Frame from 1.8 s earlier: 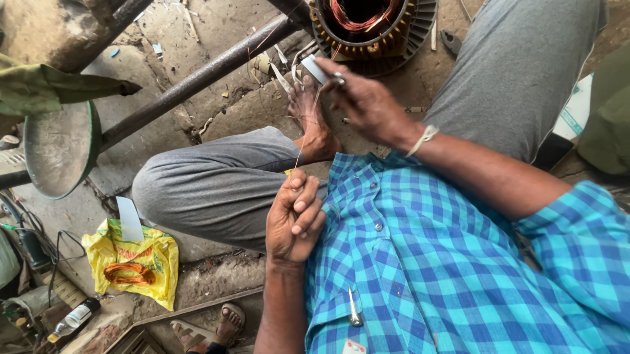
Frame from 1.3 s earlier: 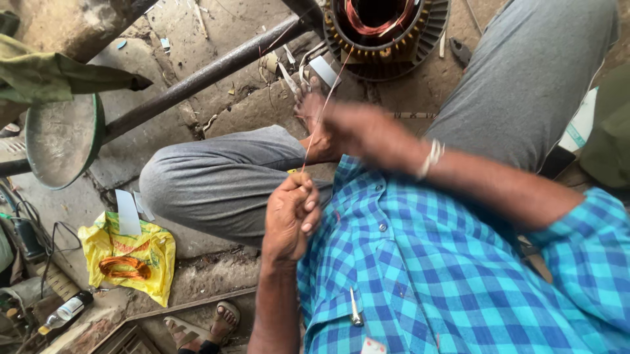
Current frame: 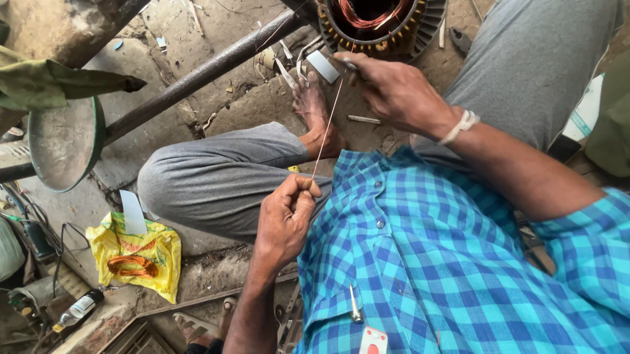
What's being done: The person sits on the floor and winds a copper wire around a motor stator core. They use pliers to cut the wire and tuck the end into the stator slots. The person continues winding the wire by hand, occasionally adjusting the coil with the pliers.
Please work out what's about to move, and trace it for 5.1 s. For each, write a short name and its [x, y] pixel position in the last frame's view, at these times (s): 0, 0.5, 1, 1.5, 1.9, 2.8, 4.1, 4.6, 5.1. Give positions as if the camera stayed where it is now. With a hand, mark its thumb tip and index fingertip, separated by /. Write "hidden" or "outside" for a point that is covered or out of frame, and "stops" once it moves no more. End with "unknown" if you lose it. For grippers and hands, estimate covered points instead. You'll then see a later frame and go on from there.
metal scissors: [346, 66] [338, 65] [380, 48] [363, 63] [318, 116] [316, 115] [356, 70] [351, 84] [347, 81]
thin copper wire lead: [330, 118] [315, 112] [315, 110] [325, 104] [308, 112] [324, 115] [361, 113] [352, 112] [341, 113]
left hand: [307, 194]/[314, 197] [296, 187]/[294, 191] [301, 177]/[313, 184] [294, 171]/[305, 168] [276, 180]/[285, 174] [301, 188]/[302, 176] [373, 198]/[386, 180] [350, 199]/[361, 179] [334, 186]/[339, 178]
right hand: [348, 107]/[310, 68] [338, 88]/[326, 64] [376, 72]/[363, 32] [355, 81]/[345, 38] [320, 130]/[298, 92] [323, 143]/[294, 112] [379, 81]/[356, 61] [371, 111]/[336, 93] [345, 100]/[333, 79]

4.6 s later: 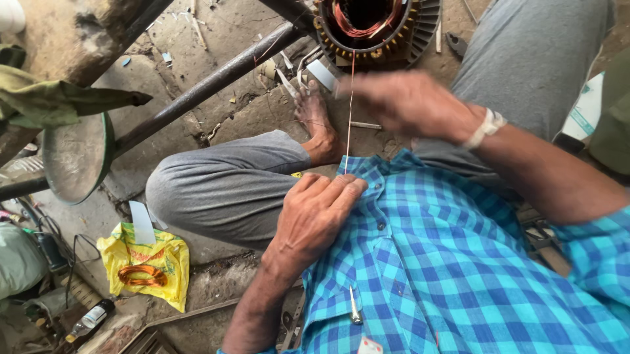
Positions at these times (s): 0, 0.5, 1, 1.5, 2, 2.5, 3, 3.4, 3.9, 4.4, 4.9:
metal scissors: [349, 88] [345, 85] [330, 143] [290, 143] [370, 61] [350, 92] [376, 71] [309, 127] [329, 99] [334, 114] [379, 54]
thin copper wire lead: [350, 116] [340, 117] [333, 110] [302, 101] [374, 115] [355, 117] [325, 118] [306, 118] [328, 122] [323, 136] [345, 119]
left hand: [351, 202]/[361, 182] [335, 189]/[339, 181] [315, 179]/[317, 171] [255, 174]/[255, 164] [401, 196]/[413, 183] [358, 202]/[370, 190] [277, 178]/[282, 169] [274, 180]/[279, 173] [316, 190]/[318, 180] [315, 196]/[312, 188] [330, 194]/[342, 181]
right hand: [370, 114]/[336, 97] [344, 104]/[333, 84] [340, 143]/[308, 110] [305, 155]/[282, 118] [390, 74]/[368, 55] [353, 114]/[329, 93] [364, 90]/[356, 57] [334, 150]/[309, 128] [331, 128]/[308, 104] [349, 133]/[325, 109] [378, 80]/[362, 48]

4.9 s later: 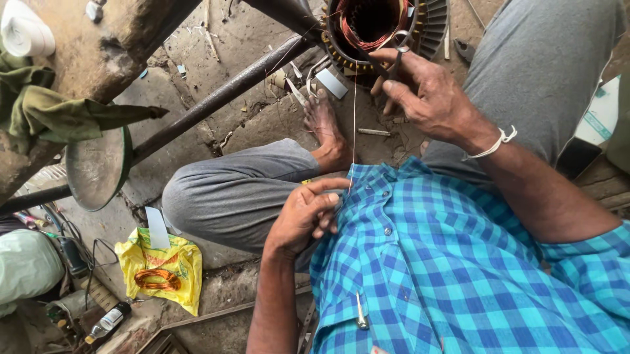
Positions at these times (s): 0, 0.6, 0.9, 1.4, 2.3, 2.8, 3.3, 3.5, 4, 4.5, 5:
metal scissors: [390, 59] [389, 64] [360, 93] [347, 104] [344, 132] [353, 101] [363, 103] [339, 182] [343, 148] [422, 49] [368, 126]
thin copper wire lead: [354, 123] [341, 124] [360, 123] [351, 127] [345, 140] [364, 138] [363, 136] [358, 127] [347, 127] [369, 103] [371, 109]
left hand: [338, 198]/[351, 185] [329, 189]/[333, 174] [347, 202]/[355, 185] [341, 202]/[348, 196] [339, 206]/[349, 200] [357, 206]/[356, 194] [349, 213]/[351, 208] [343, 211]/[347, 199] [341, 209]/[346, 190] [365, 173]/[376, 167] [379, 201]/[391, 182]
right hand: [389, 85]/[373, 53] [390, 90]/[375, 63] [378, 108]/[356, 88] [351, 123]/[338, 107] [365, 153]/[334, 116] [383, 102]/[364, 88] [388, 137]/[356, 109] [356, 188]/[328, 167] [359, 163]/[332, 138] [423, 71]/[408, 44] [377, 139]/[344, 120]

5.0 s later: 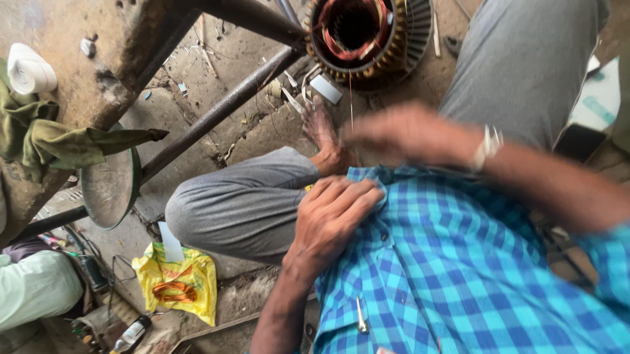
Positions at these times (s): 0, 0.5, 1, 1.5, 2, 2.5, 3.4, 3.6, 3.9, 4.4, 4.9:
metal scissors: [352, 136] [382, 75] [357, 103] [352, 115] [394, 90] [352, 96] [325, 131] [328, 157] [336, 98] [356, 87] [341, 100]
thin copper wire lead: [351, 120] [329, 126] hidden hidden hidden hidden hidden hidden hidden hidden hidden
thin copper wire lead: [272, 65] [272, 65] [290, 51] [306, 39] [333, 106] [336, 131] [331, 131] [329, 127] [330, 134] [326, 127] [325, 129]
left hand: [368, 210]/[378, 190] [315, 201]/[318, 194] [309, 132]/[303, 110] [309, 50]/[306, 46] [329, 136]/[331, 124] [333, 185]/[334, 173] [323, 199]/[326, 191] [320, 195]/[322, 187] [322, 199]/[326, 190] [311, 198]/[314, 200] [310, 204]/[313, 201]
right hand: [362, 148]/[328, 132] [375, 99]/[357, 78] [363, 120]/[354, 110] [365, 129]/[360, 114] [392, 109]/[378, 91] [360, 109]/[341, 89] [340, 147]/[310, 135] [348, 167]/[317, 157] [346, 133]/[315, 95] [364, 102]/[345, 70] [337, 130]/[310, 100]

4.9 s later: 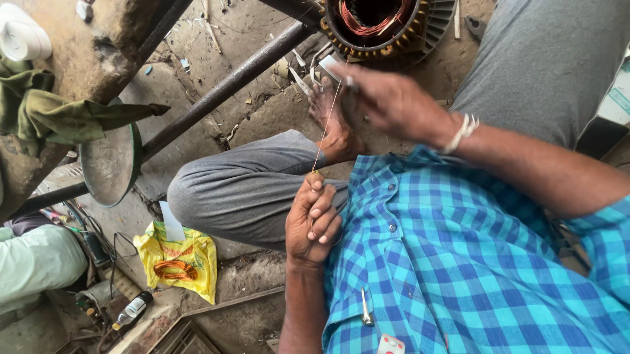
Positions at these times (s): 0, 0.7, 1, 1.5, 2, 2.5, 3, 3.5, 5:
metal scissors: [348, 82] [312, 184] [380, 48] [334, 182] [348, 125] [338, 99] [362, 92] [387, 68] [326, 134]
thin copper wire lead: [330, 113] [321, 111] [339, 117] [346, 115] [334, 121] [325, 136] [325, 131] stops
left hand: [312, 191]/[315, 189] [301, 187]/[309, 184] [324, 195]/[326, 175] [340, 206]/[335, 189] [316, 197]/[329, 193] [318, 202]/[329, 199] [314, 180]/[317, 190] [310, 185]/[319, 181] [317, 185]/[329, 178]
right hand: [342, 114]/[314, 82] [335, 186]/[298, 174] [386, 74]/[364, 53] [358, 180]/[317, 172] [349, 151]/[321, 138] [350, 123]/[327, 97] [362, 112]/[337, 87] [378, 87]/[361, 59] [338, 126]/[316, 117]

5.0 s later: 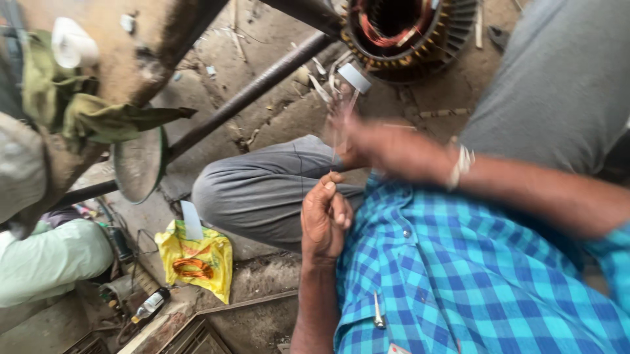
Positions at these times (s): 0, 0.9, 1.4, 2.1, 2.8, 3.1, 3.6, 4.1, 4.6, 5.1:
metal scissors: [341, 133] [413, 39] [392, 142] [432, 58] [421, 56] [375, 122] [358, 173] [345, 159] [376, 111] [394, 103]
thin copper wire lead: [341, 126] [371, 105] [380, 104] [370, 111] [380, 118] [373, 102] [365, 109] [344, 109] [357, 119] [390, 106]
left hand: [329, 183]/[341, 177] [364, 155]/[373, 144] [380, 170]/[385, 160] [363, 197]/[350, 159] [381, 179]/[384, 161] [372, 182]/[377, 165] [350, 186]/[361, 180] [321, 184]/[331, 176] [350, 189]/[353, 170] [403, 188]/[404, 171]
right hand: [353, 125]/[331, 116] [428, 68]/[407, 44] [403, 150]/[364, 135] [428, 81]/[411, 59] [423, 84]/[401, 62] [380, 148]/[350, 132] [376, 176]/[340, 161] [360, 173]/[326, 151] [397, 133]/[359, 125] [400, 127]/[370, 116]

